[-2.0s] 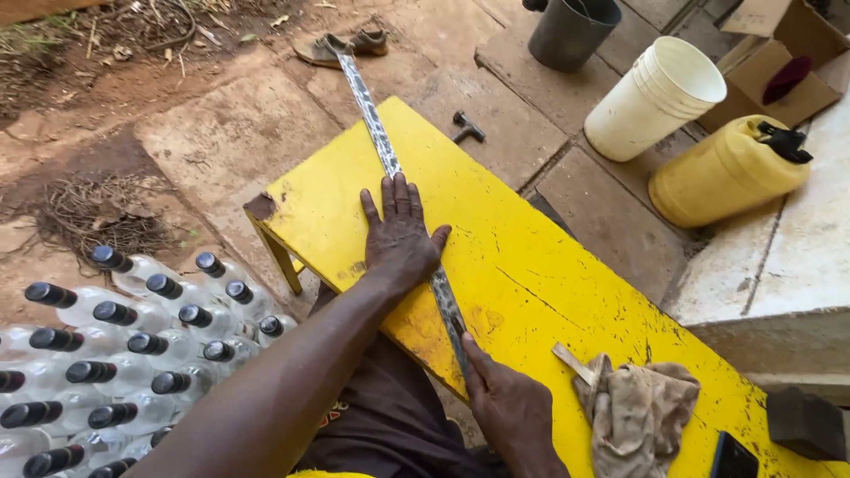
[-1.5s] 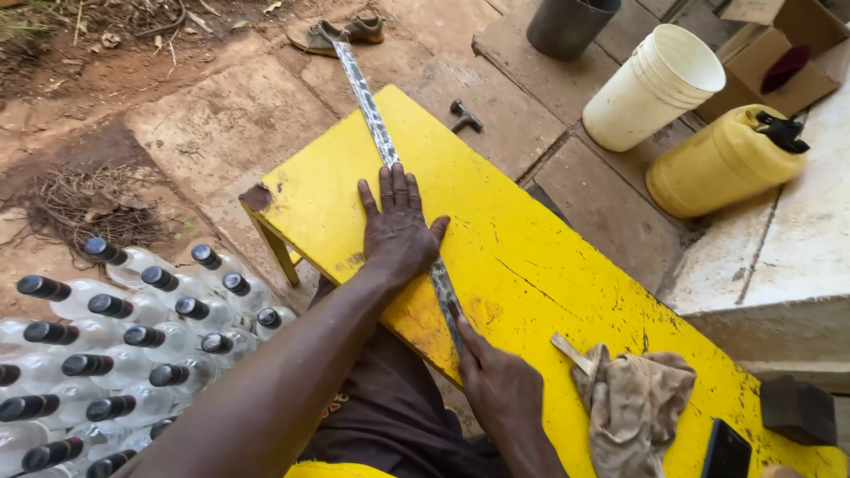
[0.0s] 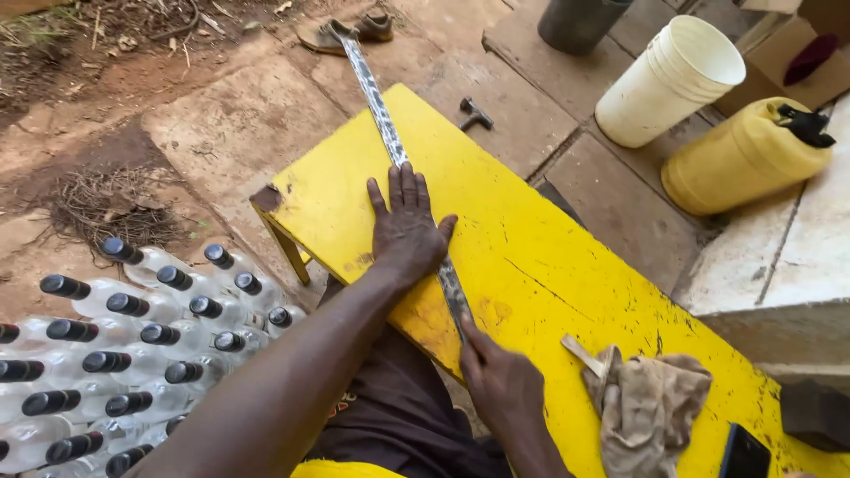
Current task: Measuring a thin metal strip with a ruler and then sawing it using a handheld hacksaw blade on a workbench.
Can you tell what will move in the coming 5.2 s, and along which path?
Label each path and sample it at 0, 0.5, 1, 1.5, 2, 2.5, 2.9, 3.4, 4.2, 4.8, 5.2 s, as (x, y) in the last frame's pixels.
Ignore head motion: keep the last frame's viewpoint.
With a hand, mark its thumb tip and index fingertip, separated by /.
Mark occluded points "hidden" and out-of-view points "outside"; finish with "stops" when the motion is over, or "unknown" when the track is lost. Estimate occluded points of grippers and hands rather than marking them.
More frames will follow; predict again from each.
right hand: (465, 347)/(462, 317) (462, 321)/(459, 295) (458, 327)/(454, 301) (469, 347)/(469, 317) (468, 332)/(467, 306) (476, 329)/(473, 304) (481, 347)/(477, 318) (476, 336)/(472, 308) (487, 385)/(485, 353) (476, 380)/(476, 351) (478, 387)/(478, 362)

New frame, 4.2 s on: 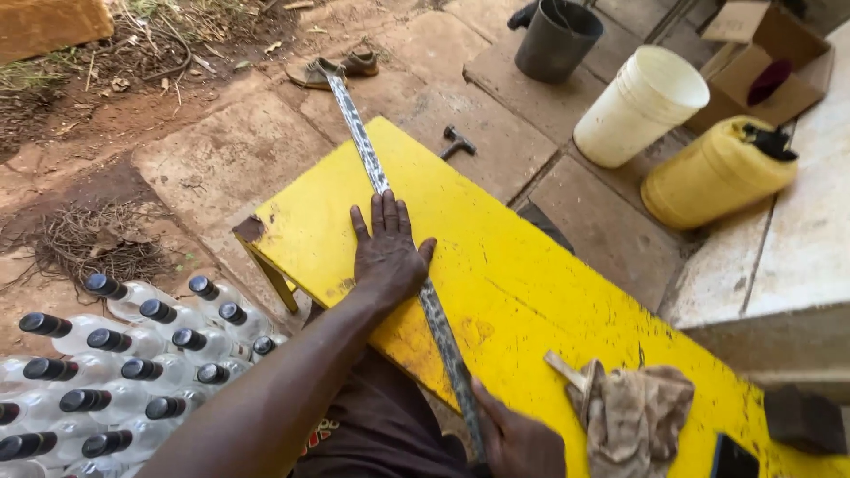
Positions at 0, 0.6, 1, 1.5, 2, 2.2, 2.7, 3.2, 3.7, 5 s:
left hand: (431, 238)/(395, 195) (430, 235)/(395, 194) (433, 238)/(397, 196) (421, 229)/(399, 197) (407, 229)/(405, 223) (405, 226)/(405, 219) (402, 227)/(403, 227) (404, 225)/(405, 224) (399, 228)/(405, 220) (386, 198)/(387, 185)
right hand: (471, 405)/(468, 373) (459, 401)/(458, 371) (462, 407)/(461, 382) (455, 364)/(451, 337) (441, 326)/(440, 303) (437, 311)/(440, 288) (433, 317)/(433, 294) (422, 299)/(419, 276) (420, 277)/(423, 257) (429, 260)/(419, 242)

